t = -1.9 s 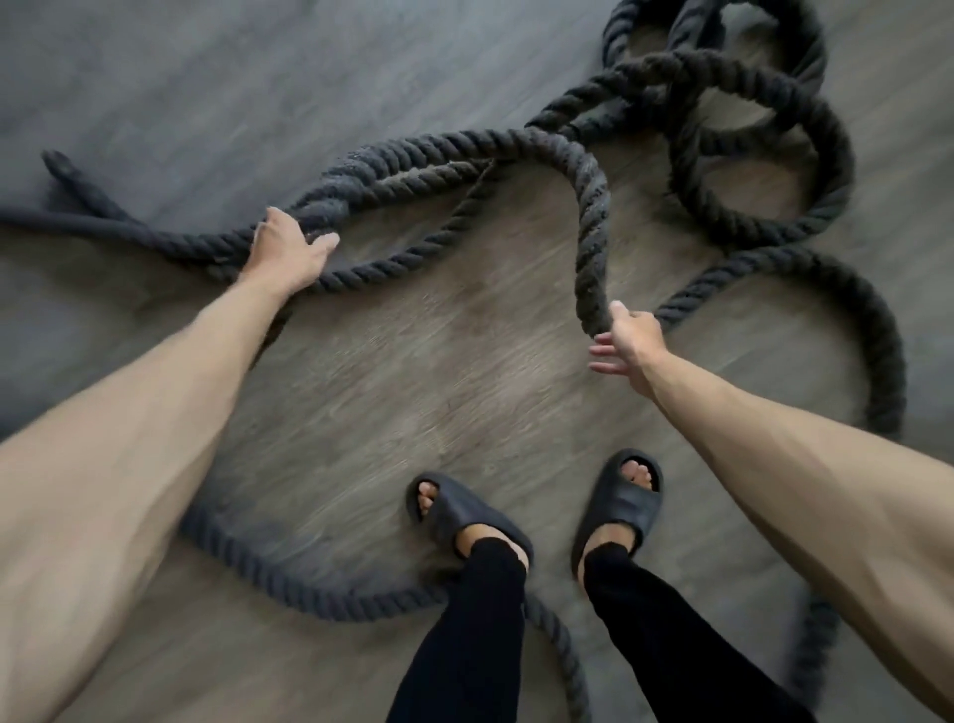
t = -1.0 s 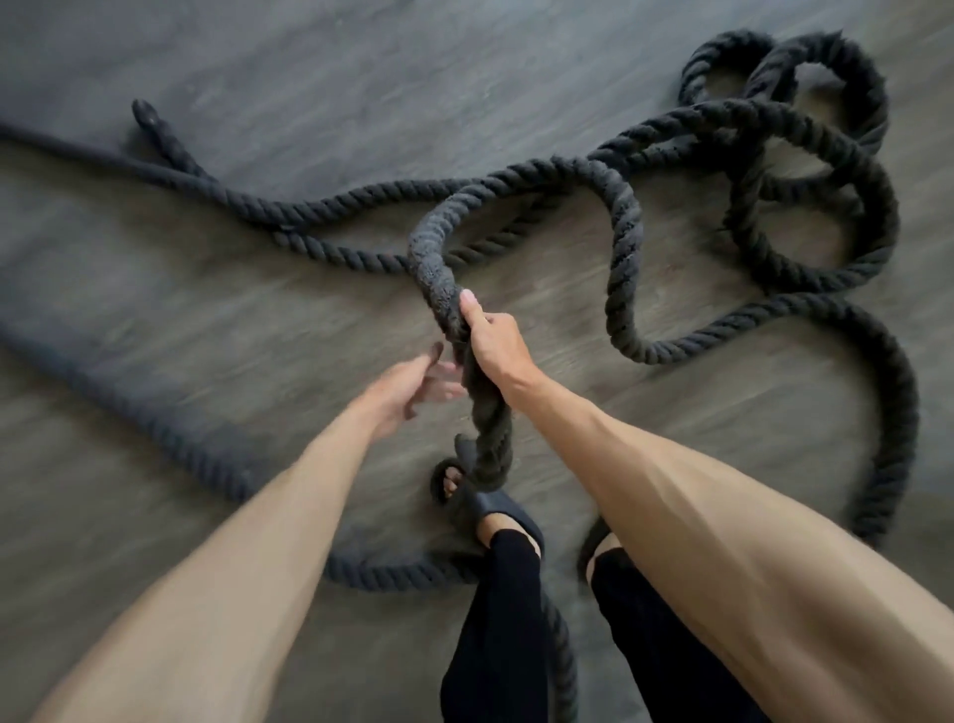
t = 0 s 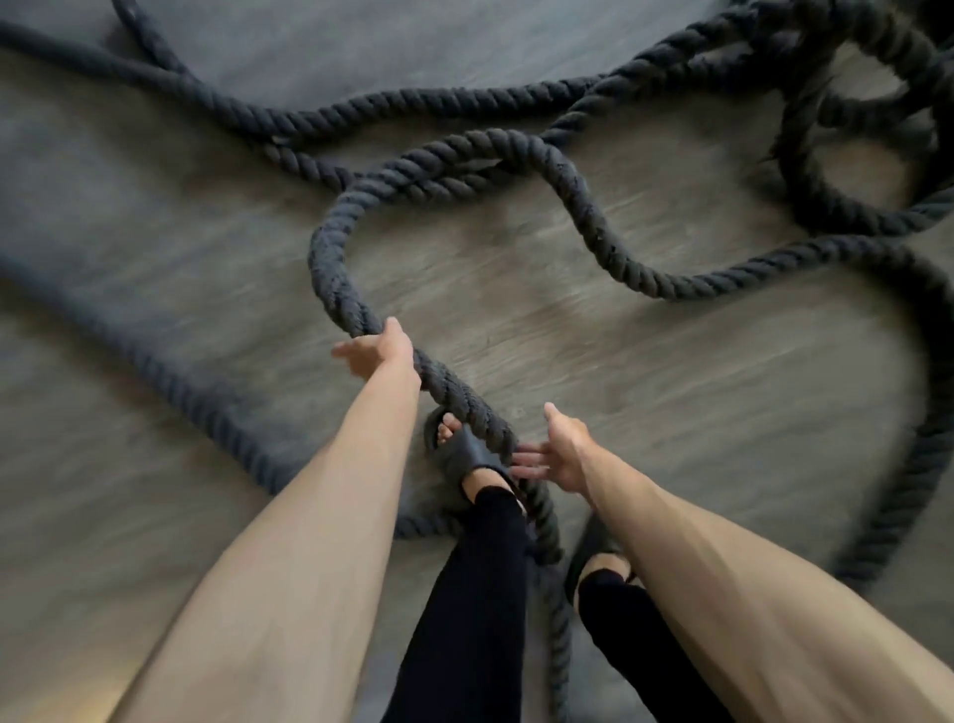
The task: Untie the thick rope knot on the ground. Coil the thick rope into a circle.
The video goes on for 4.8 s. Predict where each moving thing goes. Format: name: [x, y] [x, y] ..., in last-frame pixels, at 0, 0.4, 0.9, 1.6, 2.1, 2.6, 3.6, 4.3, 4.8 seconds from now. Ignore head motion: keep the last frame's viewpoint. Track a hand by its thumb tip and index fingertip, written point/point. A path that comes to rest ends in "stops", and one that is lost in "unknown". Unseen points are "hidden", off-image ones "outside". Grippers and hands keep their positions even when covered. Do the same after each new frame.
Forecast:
thick black battle rope: [477, 146] [381, 343] [351, 387] [455, 278] [572, 296] [599, 339] [600, 414] [605, 415] [596, 410]
left hand: [389, 323]/[343, 353] [438, 382]/[392, 397] [396, 430]/[361, 428] [476, 444]/[474, 445] [565, 408]/[571, 407] [582, 415]/[595, 396] [561, 423]/[547, 408] [577, 455]/[585, 428] [582, 452]/[564, 423]
right hand: [542, 406]/[531, 432] [529, 471]/[522, 489] [491, 481]/[503, 491] [652, 459]/[662, 493] [638, 416]/[675, 424] [597, 439]/[599, 407] [559, 460]/[641, 433] [590, 461]/[639, 429] [614, 461]/[639, 451]

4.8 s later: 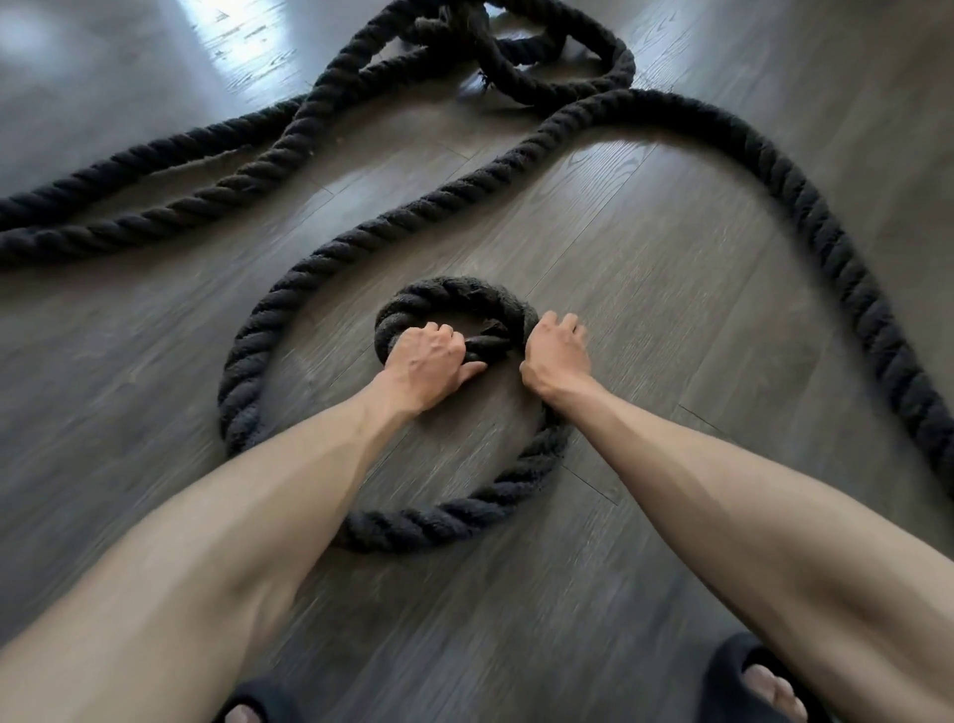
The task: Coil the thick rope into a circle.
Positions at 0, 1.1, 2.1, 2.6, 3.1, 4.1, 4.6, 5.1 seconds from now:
thick black battle rope: [465, 295] [480, 361] [508, 336] [524, 351] [505, 335] [465, 404] [485, 451] [492, 459]
left hand: [485, 360]/[448, 348] [492, 323]/[455, 293] [497, 361]/[435, 320] [515, 369]/[476, 322] [484, 354]/[425, 305] [429, 359]/[354, 378] [482, 366]/[467, 292] [471, 349]/[425, 297]
right hand: [532, 355]/[550, 326] [470, 374]/[527, 308] [549, 363]/[587, 316] [540, 373]/[556, 308] [541, 366]/[571, 315] [510, 346]/[556, 308] [516, 354]/[515, 302] [585, 300]/[623, 291]

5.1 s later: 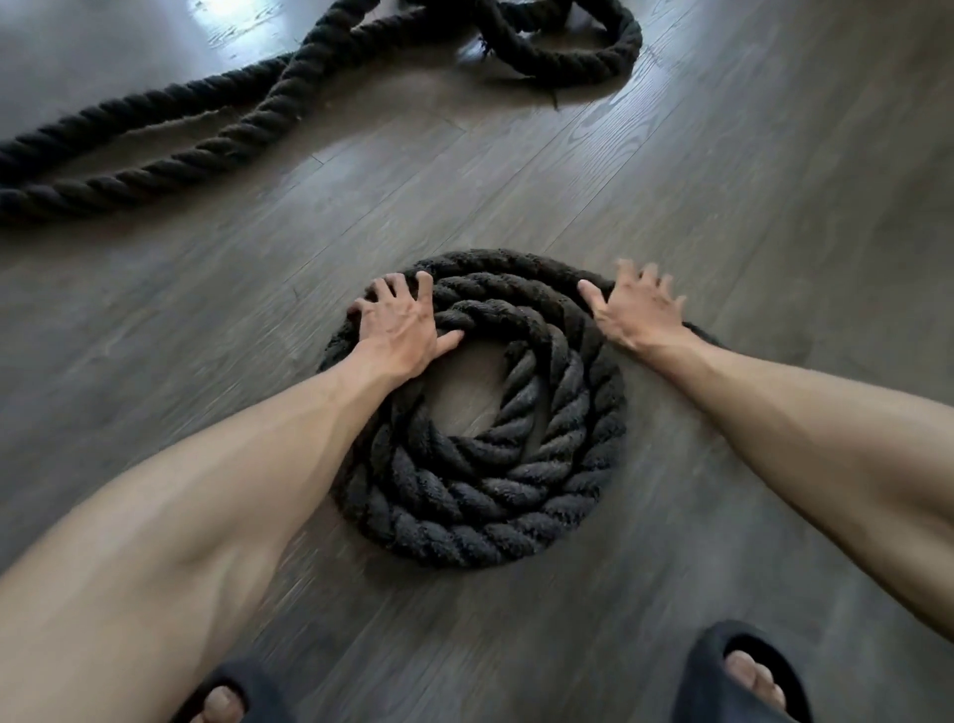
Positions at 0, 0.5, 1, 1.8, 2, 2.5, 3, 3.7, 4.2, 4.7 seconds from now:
thick black battle rope: [480, 444] [429, 394] [422, 397] [374, 389] [355, 420] [364, 423] [419, 427] [493, 438] [476, 446] [433, 444]
left hand: [461, 331]/[415, 276] [374, 306]/[284, 266] [457, 301]/[474, 211] [370, 366]/[309, 283] [347, 397]/[284, 310] [344, 409]/[260, 338] [375, 466]/[239, 529] [351, 450]/[229, 524] [369, 518]/[316, 631] [302, 517]/[219, 603]
right hand: [580, 283]/[619, 276] [459, 321]/[521, 248] [464, 311]/[499, 237] [434, 354]/[496, 299] [428, 397]/[477, 310] [428, 395]/[491, 320] [407, 380]/[359, 318] [382, 364]/[365, 300] [327, 408]/[286, 364] [333, 383]/[286, 351]

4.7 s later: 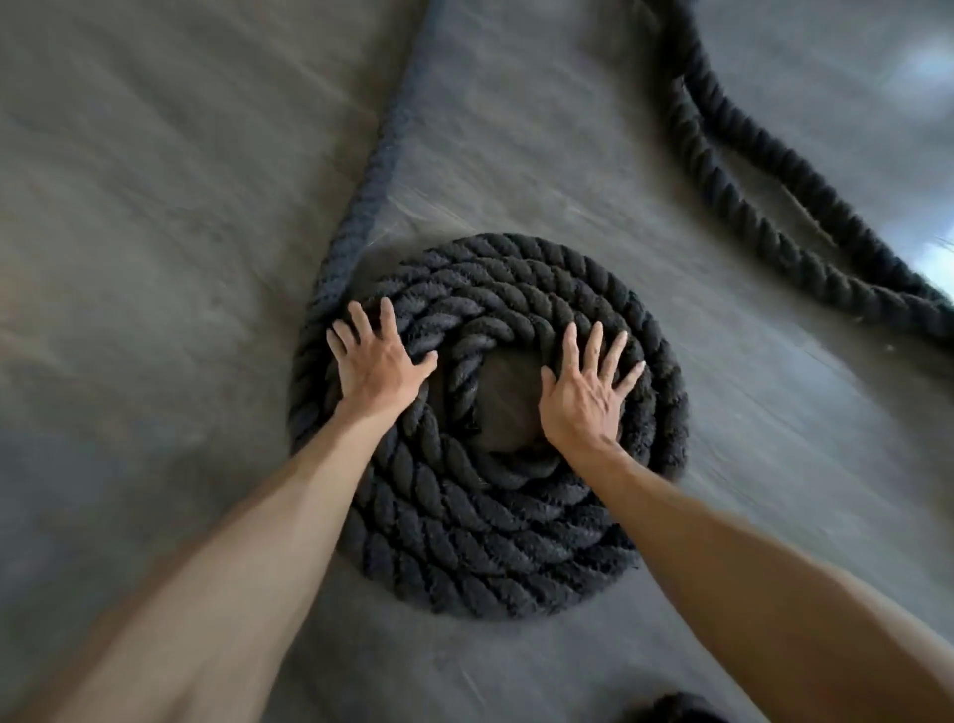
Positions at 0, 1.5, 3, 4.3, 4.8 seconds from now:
thick black battle rope: [492, 465] [456, 258] [500, 110] [540, 17] [543, 2]
left hand: [434, 353]/[381, 302] [461, 169]/[418, 142] [511, 50]/[492, 4] outside outside
right hand: [549, 370]/[576, 328] [514, 220]/[554, 193] [536, 65]/[582, 46] outside outside

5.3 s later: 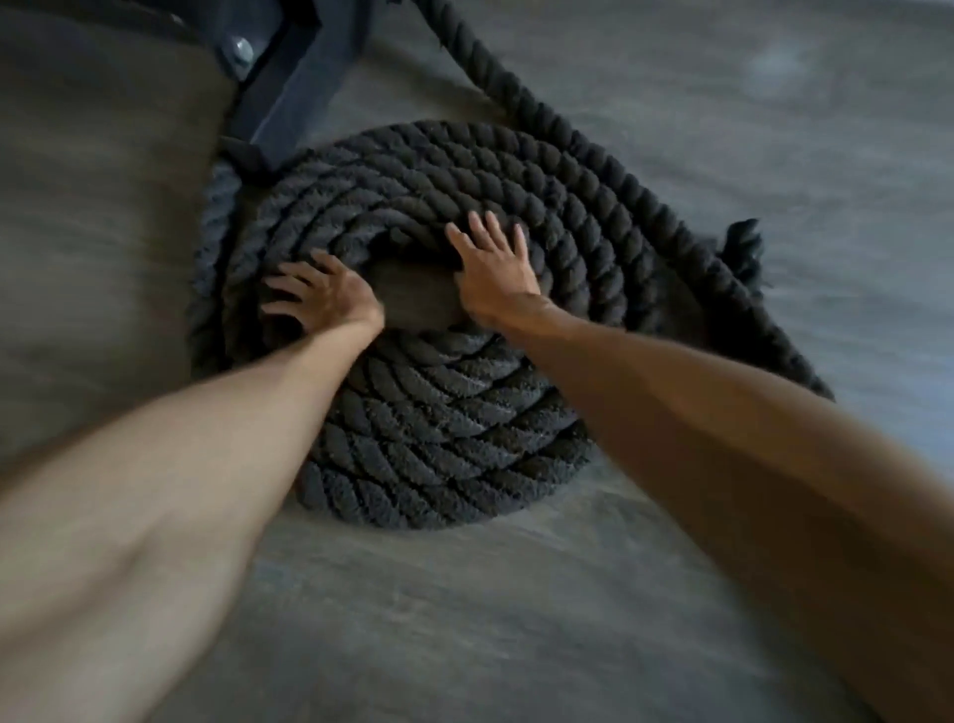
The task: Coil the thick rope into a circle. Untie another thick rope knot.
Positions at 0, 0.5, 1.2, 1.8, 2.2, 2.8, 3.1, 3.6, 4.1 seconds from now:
thick black battle rope: [432, 346] [794, 408] outside hidden hidden hidden hidden hidden hidden
left hand: [369, 293]/[313, 262] [844, 525]/[821, 532] outside outside unknown
right hand: [463, 272]/[453, 223] [856, 575]/[911, 540] outside unknown

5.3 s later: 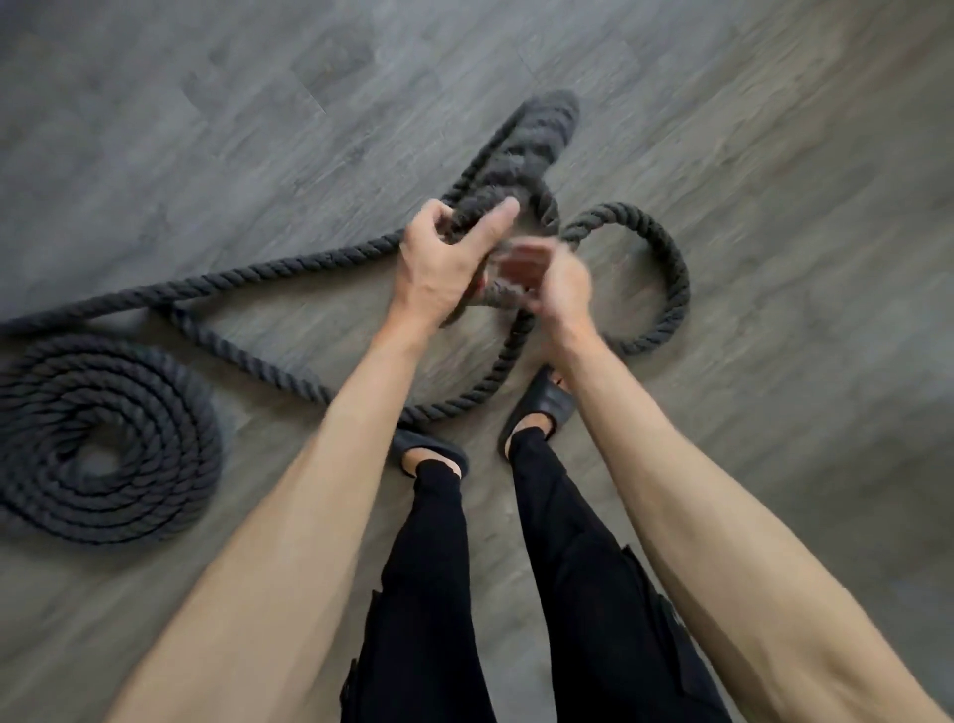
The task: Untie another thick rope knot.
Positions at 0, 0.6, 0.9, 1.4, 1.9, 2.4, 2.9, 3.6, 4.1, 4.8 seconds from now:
thick black battle rope: [477, 216] [468, 323] [577, 275] [636, 296] [634, 297] [637, 313] [626, 357] [876, 51] outside [591, 189]
left hand: [512, 203]/[463, 235] [348, 287]/[371, 310] [502, 202]/[501, 240] [650, 316]/[646, 322] [604, 217]/[617, 270] [677, 304]/[660, 280] [625, 422]/[637, 362] [736, 70]/[704, 93] outside [559, 250]/[557, 252]
right hand: [542, 250]/[513, 255] [560, 234]/[580, 244] [534, 296]/[576, 284] [672, 266]/[594, 294] [597, 341]/[603, 309] [640, 353]/[609, 336] [701, 243]/[680, 264] outside outside [619, 204]/[616, 216]

